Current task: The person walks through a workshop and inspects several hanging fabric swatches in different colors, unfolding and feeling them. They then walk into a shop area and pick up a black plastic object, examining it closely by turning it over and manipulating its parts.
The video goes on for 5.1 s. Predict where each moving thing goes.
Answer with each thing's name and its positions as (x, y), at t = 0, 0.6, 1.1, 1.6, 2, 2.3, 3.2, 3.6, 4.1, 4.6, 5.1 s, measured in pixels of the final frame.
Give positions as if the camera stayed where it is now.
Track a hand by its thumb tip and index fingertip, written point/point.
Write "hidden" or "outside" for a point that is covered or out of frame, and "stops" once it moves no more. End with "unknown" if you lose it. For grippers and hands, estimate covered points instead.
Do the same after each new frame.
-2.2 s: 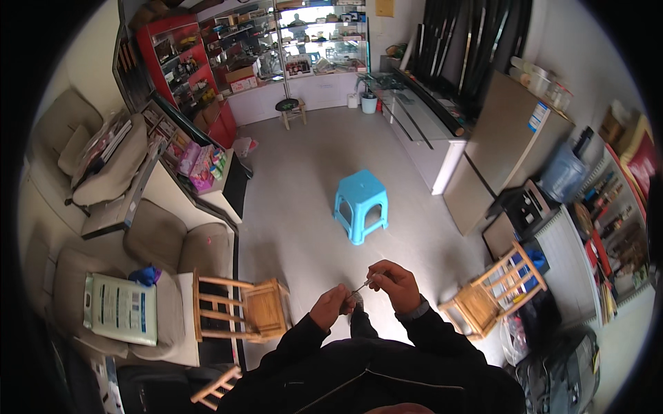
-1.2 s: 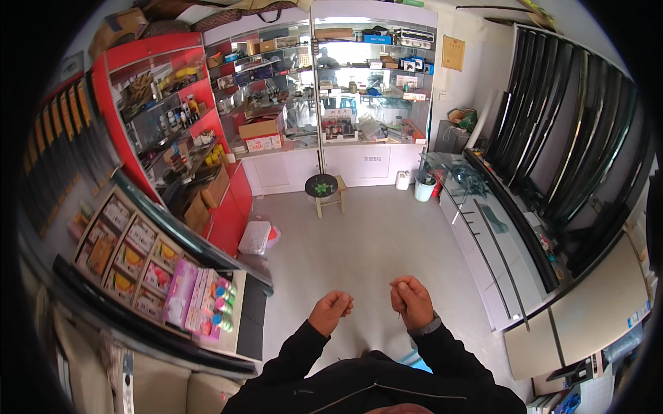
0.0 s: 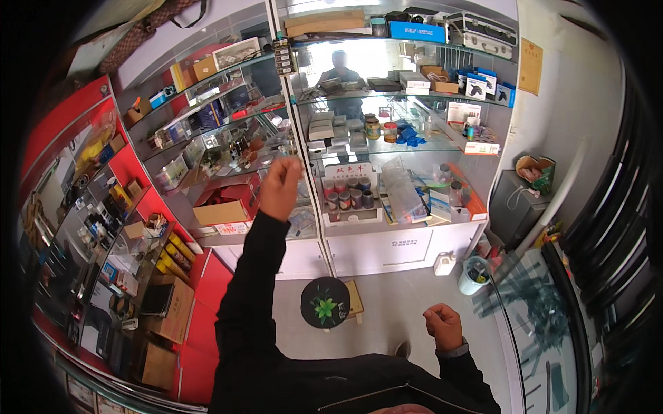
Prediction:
black rearview mirror dash cam with blue glass: (331, 36) (331, 36) (338, 35) (339, 32) (341, 30) (349, 41) (434, 137) (468, 199) (496, 273) outside outside
left hand: (296, 165)/(299, 167) (315, 45)/(313, 42) (332, 34)/(332, 28) (340, 30)/(341, 27) (341, 35)/(344, 30) (348, 48)/(355, 42) (434, 136)/(432, 130) (469, 188)/(467, 186) (504, 259)/(504, 261) outside unknown
right hand: (424, 313)/(425, 316) (435, 215)/(436, 218) (427, 201)/(428, 204) (422, 197)/(423, 199) (420, 198)/(421, 201) (417, 198)/(418, 201) (449, 192)/(446, 195) (465, 228)/(463, 229) (464, 300)/(464, 302) outside outside

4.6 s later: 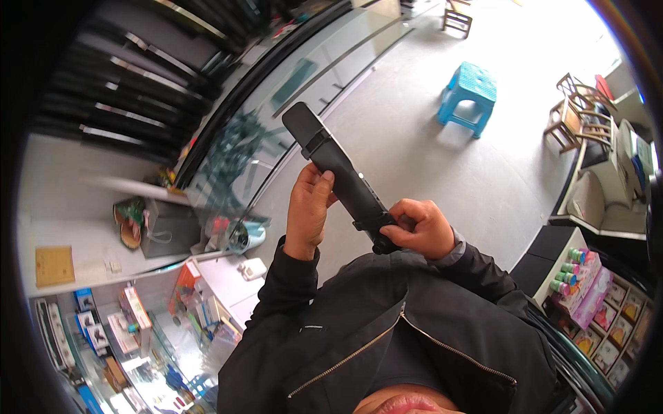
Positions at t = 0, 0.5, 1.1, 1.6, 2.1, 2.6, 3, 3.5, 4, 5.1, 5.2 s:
black rearview mirror dash cam with blue glass: (342, 176) (465, 95) (564, 82) (594, 89) (584, 52) (573, 25) (567, 11) outside outside hidden hidden
left hand: (329, 171)/(332, 162) (483, 94)/(461, 83) (571, 75)/(560, 84) (590, 78)/(592, 91) (585, 48)/(584, 50) (574, 22)/(572, 22) (567, 7)/(565, 8) outside unknown
right hand: (386, 233)/(393, 226) (486, 145)/(500, 145) (569, 110)/(576, 108) (604, 112)/(606, 111) (599, 76)/(599, 73) (588, 42)/(589, 41) (581, 26)/(582, 25) unknown

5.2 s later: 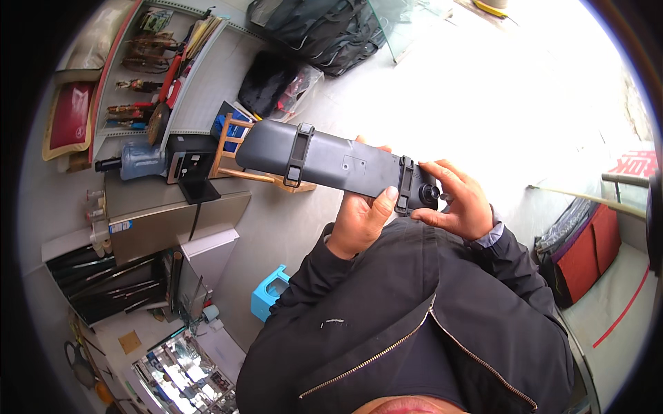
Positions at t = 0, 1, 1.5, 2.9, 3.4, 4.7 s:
black rearview mirror dash cam with blue glass: (339, 166) (360, 174) (382, 138) (374, 111) (397, 126) (406, 167)
small thin screwdriver: (444, 197) (482, 165) hidden (476, 113) hidden hidden
left hand: (392, 192)/(365, 141) (438, 172)/(384, 156) (427, 150)/(396, 135) (406, 158)/(398, 137) (439, 171)/(328, 116) (432, 183)/(392, 131)
right hand: (415, 219)/(424, 163) (486, 197)/(439, 172) (479, 171)/(454, 168) (452, 138)/(437, 125) (431, 132)/(420, 105) (456, 194)/(456, 186)

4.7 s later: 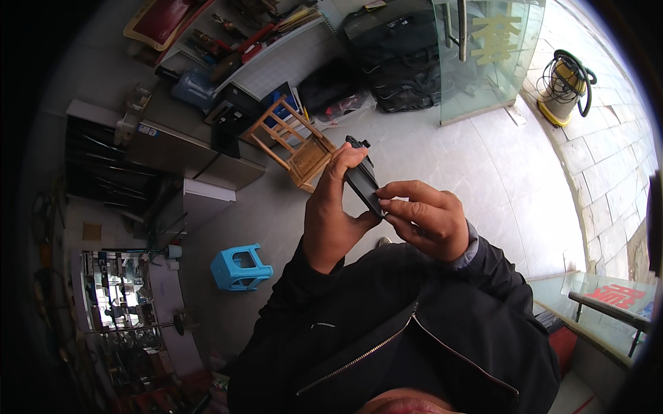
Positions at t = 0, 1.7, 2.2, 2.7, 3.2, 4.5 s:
black rearview mirror dash cam with blue glass: (363, 180) (353, 213) (331, 227) (363, 225) (363, 218) (368, 176)
left hand: (382, 204)/(361, 153) (343, 267)/(309, 206) (340, 237)/(313, 206) (350, 260)/(320, 209) (354, 254)/(322, 206) (332, 238)/(302, 186)
right hand: (391, 214)/(386, 203) (368, 247)/(363, 236) (362, 242)/(366, 229) (366, 258)/(366, 237) (376, 241)/(372, 232) (418, 198)/(434, 186)

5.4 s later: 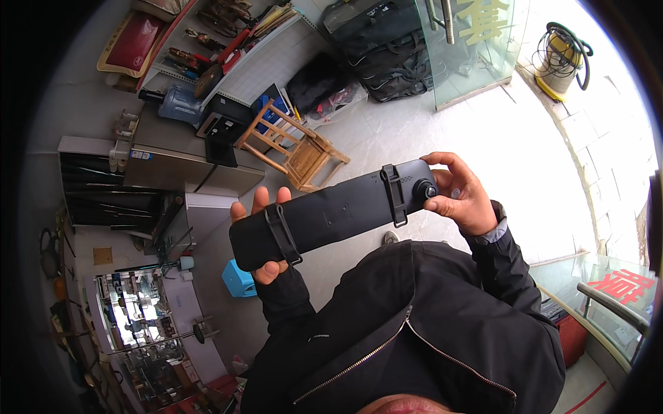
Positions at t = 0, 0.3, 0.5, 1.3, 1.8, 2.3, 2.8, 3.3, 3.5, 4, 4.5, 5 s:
black rearview mirror dash cam with blue glass: (336, 211) (335, 200) (335, 193) (332, 196) (331, 203) (328, 203) (319, 215) (313, 233) (310, 237) (307, 239) (310, 243) (309, 245)
small thin screwdriver: (456, 193) (450, 193) (448, 195) (442, 208) (439, 212) hidden hidden hidden hidden hidden hidden hidden
left hand: (276, 272)/(233, 206) (273, 229)/(245, 182) (270, 214)/(250, 177) (260, 208)/(259, 186) (258, 215)/(258, 196) (252, 219)/(265, 194) (254, 226)/(280, 188) (283, 240)/(284, 190) (287, 253)/(281, 194) (289, 274)/(280, 214) (292, 266)/(290, 229) (294, 268)/(292, 234)
right hand: (426, 207)/(424, 159) (421, 210)/(420, 159) (418, 209)/(414, 160) (415, 218)/(407, 169) (406, 226)/(404, 171) (407, 229)/(403, 176) (398, 244)/(395, 217) (399, 243)/(393, 237) (398, 240)/(391, 233) (395, 236)/(390, 208) (388, 261)/(388, 221) (389, 263)/(387, 225)

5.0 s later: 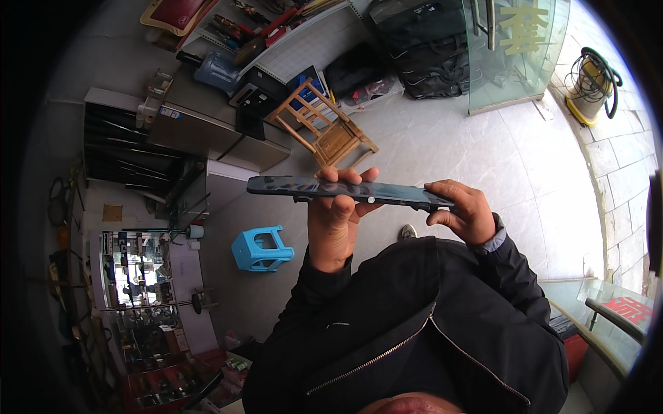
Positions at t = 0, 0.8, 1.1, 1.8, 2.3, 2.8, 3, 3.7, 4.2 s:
black rearview mirror dash cam with blue glass: (354, 191) (352, 195) (352, 195) (345, 193) (337, 202) (345, 197) (348, 192) (345, 180) (349, 179)
left hand: (341, 204)/(341, 174) (330, 200)/(340, 176) (324, 197)/(339, 174) (313, 202)/(332, 171) (318, 223)/(328, 181) (308, 209)/(328, 176) (314, 204)/(333, 159) (334, 207)/(332, 138) (324, 177)/(334, 144)
right hand: (427, 226)/(429, 188) (422, 254)/(421, 211) (426, 266)/(422, 219) (428, 257)/(423, 217) (424, 252)/(421, 215) (443, 240)/(418, 210) (442, 238)/(421, 203) (428, 238)/(426, 189) (420, 223)/(424, 185)

